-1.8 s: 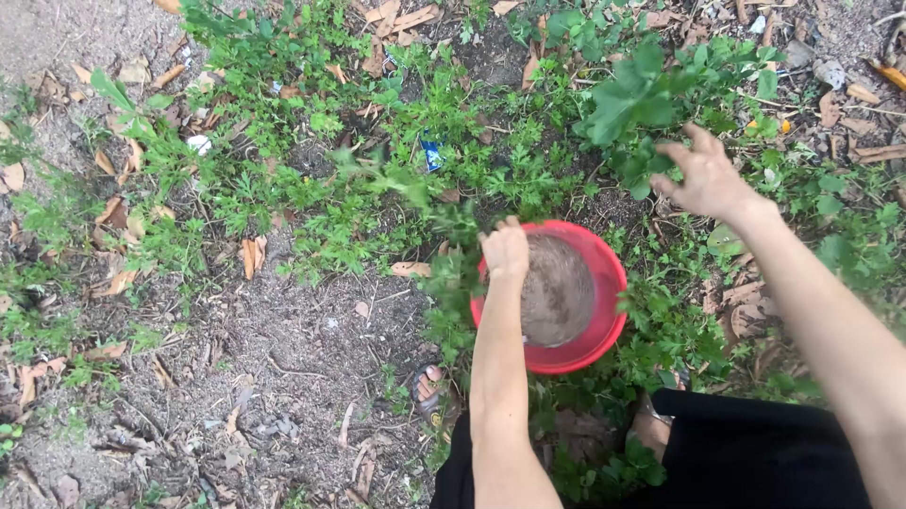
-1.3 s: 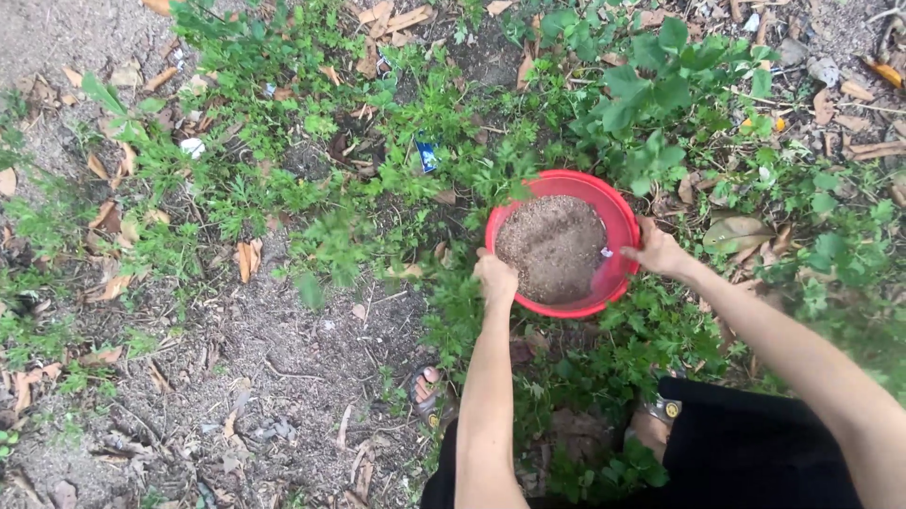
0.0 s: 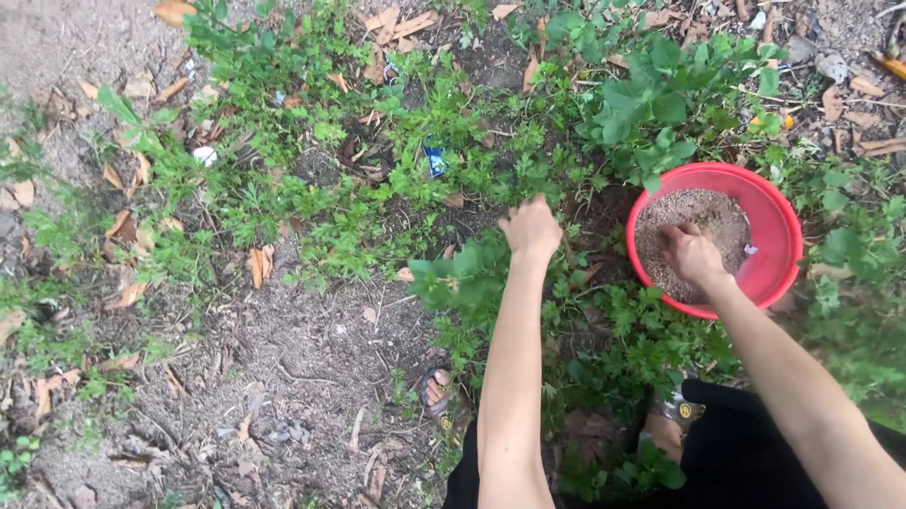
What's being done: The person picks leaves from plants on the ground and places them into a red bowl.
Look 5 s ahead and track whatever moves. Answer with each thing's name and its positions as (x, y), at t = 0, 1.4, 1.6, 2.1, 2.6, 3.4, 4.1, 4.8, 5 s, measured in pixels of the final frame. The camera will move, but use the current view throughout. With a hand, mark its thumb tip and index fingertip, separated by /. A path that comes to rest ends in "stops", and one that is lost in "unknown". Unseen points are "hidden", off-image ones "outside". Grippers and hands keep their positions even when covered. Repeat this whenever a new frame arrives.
red plastic bowl of soil mix: (713, 240) (669, 221) (559, 185) (439, 198) (441, 211) stops
left hand: (546, 224)/(539, 205) (598, 250)/(601, 262) (510, 237)/(518, 245) (469, 245)/(463, 244) (591, 178)/(544, 159) (586, 173)/(581, 159) (582, 179)/(579, 167) (569, 184)/(570, 171) (532, 184)/(531, 174)
right hand: (661, 252)/(663, 229) (725, 102)/(718, 98) (737, 111)/(727, 112) (647, 124)/(637, 117) (645, 130)/(636, 132) (684, 103)/(669, 95) (840, 63)/(815, 57) (725, 97)/(692, 78) (721, 104)/(699, 92)

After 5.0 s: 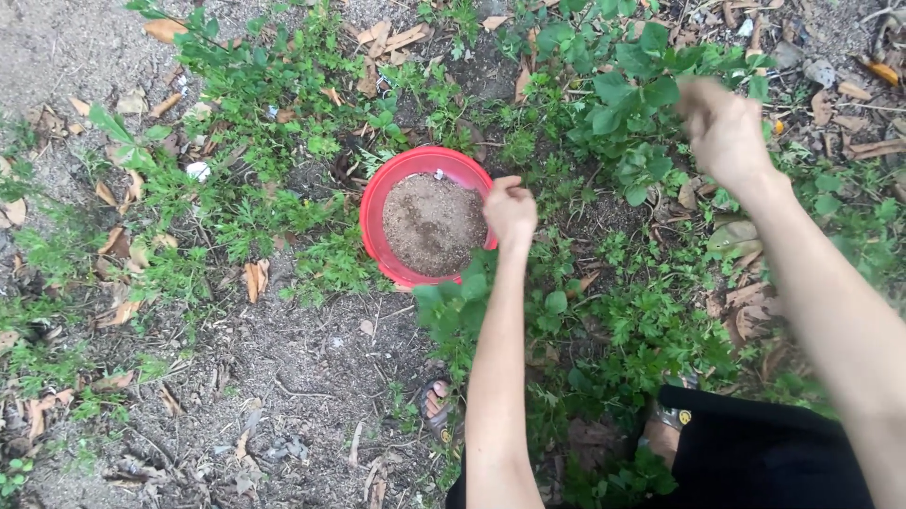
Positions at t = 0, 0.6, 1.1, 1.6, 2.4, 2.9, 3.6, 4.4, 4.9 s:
red plastic bowl of soil mix: (430, 218) (430, 218) (430, 218) (430, 218) (430, 218) (430, 218) (430, 218) (430, 218) (459, 239)
left hand: (517, 188)/(516, 179) (461, 257)/(449, 237) (467, 241)/(471, 242) (616, 123)/(632, 112) (683, 124)/(693, 116) (675, 130)/(677, 114) (566, 136)/(566, 125) (507, 215)/(476, 193) (525, 264)/(524, 266)
right hand: (700, 105)/(678, 93) (672, 128)/(665, 114) (662, 148)/(654, 132) (680, 139)/(670, 126) (695, 146)/(695, 140) (697, 149)/(698, 142) (673, 156)/(669, 141) (683, 163)/(679, 145) (666, 174)/(661, 158)

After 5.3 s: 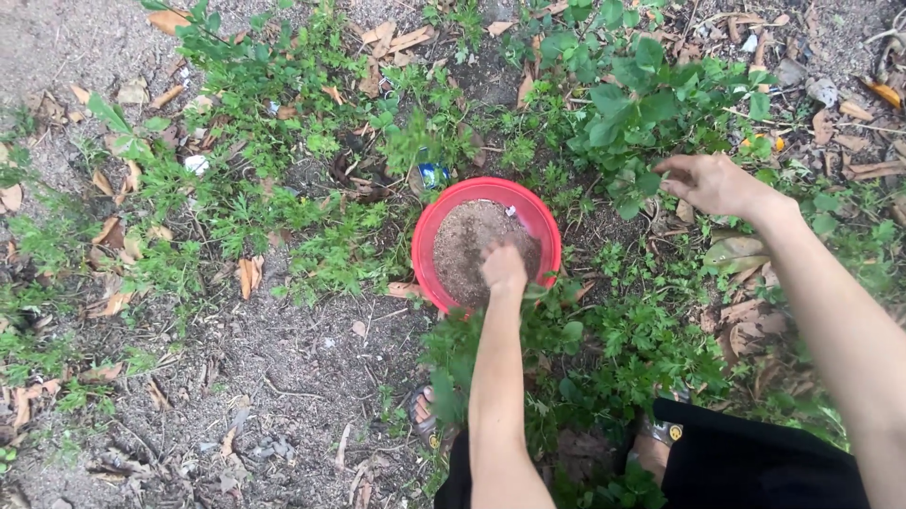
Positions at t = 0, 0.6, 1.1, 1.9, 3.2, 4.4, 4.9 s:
left hand: (514, 257)/(512, 252) (592, 199)/(599, 204) (583, 150)/(589, 159) (674, 145)/(679, 155) (607, 161)/(614, 170) (650, 146)/(654, 115) (599, 159)/(598, 136)
right hand: (661, 186)/(657, 167) (678, 185)/(672, 170) (688, 182)/(683, 164) (668, 144)/(648, 149) (678, 130)/(645, 106) (644, 128)/(629, 120) (750, 87)/(733, 83)

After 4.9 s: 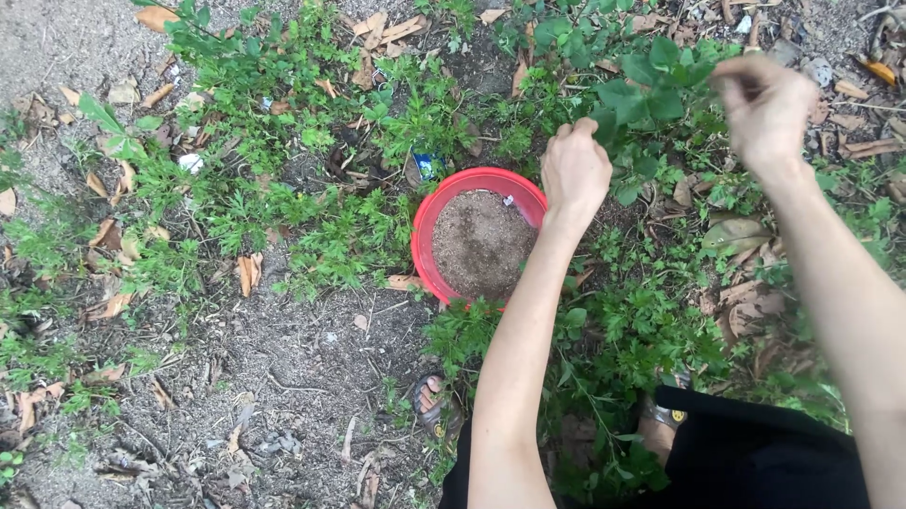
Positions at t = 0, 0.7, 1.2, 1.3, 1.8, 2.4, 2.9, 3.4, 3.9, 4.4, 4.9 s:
left hand: (592, 147)/(590, 123) (518, 261)/(509, 249) (580, 166)/(592, 171) (628, 127)/(646, 111) (586, 92)/(601, 70) (623, 118)/(642, 111) (712, 128)/(732, 100) (569, 120)/(580, 89) (536, 194)/(533, 193) (522, 259)/(514, 254) (627, 145)/(638, 143)
right hand: (741, 69)/(724, 65) (675, 134)/(669, 119) (688, 136)/(679, 121) (688, 138)/(680, 123) (689, 143)/(684, 129) (684, 150)/(677, 137) (720, 162)/(717, 143) (688, 144)/(682, 144) (681, 155)/(673, 142) (675, 163)/(666, 151) (683, 161)/(674, 148)

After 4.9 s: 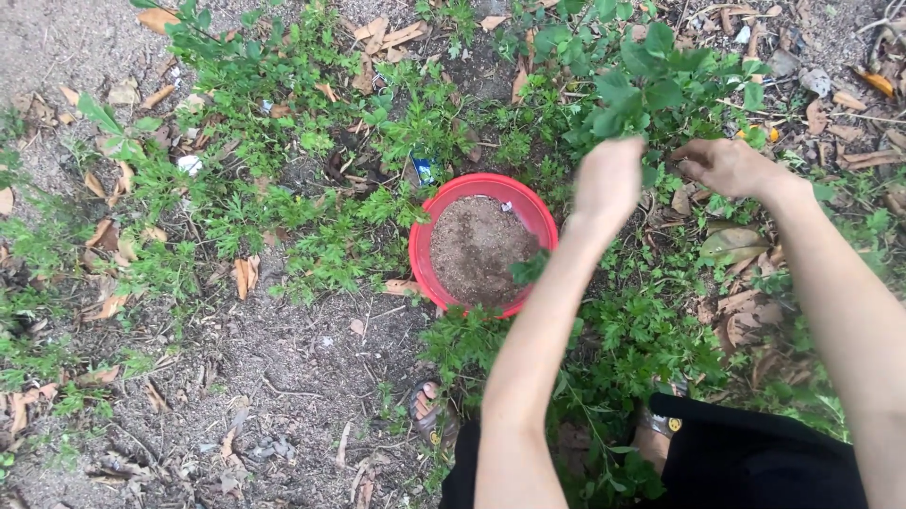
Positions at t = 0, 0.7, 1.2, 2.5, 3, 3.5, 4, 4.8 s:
left hand: (627, 150)/(638, 147) (570, 92)/(580, 61) (669, 116)/(680, 103) (578, 168)/(583, 150) (555, 223)/(555, 227) (531, 259)/(532, 261) (667, 128)/(677, 114) (570, 123)/(572, 128)
right hand: (682, 167)/(673, 154) (685, 164)/(678, 152) (684, 167)/(681, 154) (617, 185)/(611, 156) (605, 187)/(597, 157) (623, 184)/(615, 162) (681, 164)/(673, 143) (679, 163)/(671, 143)

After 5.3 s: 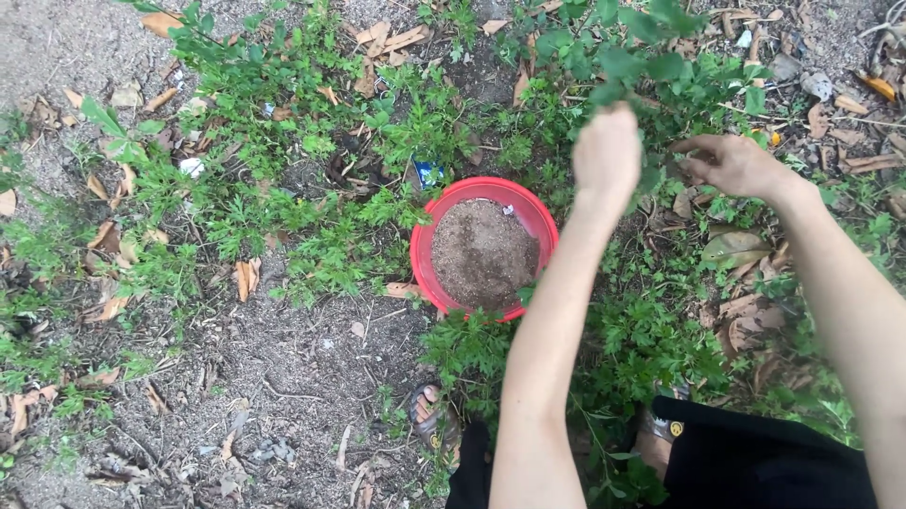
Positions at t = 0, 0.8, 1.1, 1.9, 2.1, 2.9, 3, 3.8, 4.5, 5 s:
left hand: (617, 115)/(618, 114) (577, 116)/(584, 118) (632, 130)/(648, 123) (536, 218)/(537, 213) (517, 273)/(509, 261) (656, 135)/(673, 139) (649, 142)/(668, 139) (594, 115)/(615, 104) (601, 169)/(607, 124) (519, 273)/(513, 254)
right hand: (685, 165)/(675, 147) (682, 170)/(678, 150) (680, 168)/(671, 148) (665, 181)/(657, 159) (652, 185)/(645, 162) (671, 152)/(655, 136) (676, 137)/(665, 128) (708, 121)/(701, 101) (703, 139)/(690, 124) (686, 154)/(676, 141)

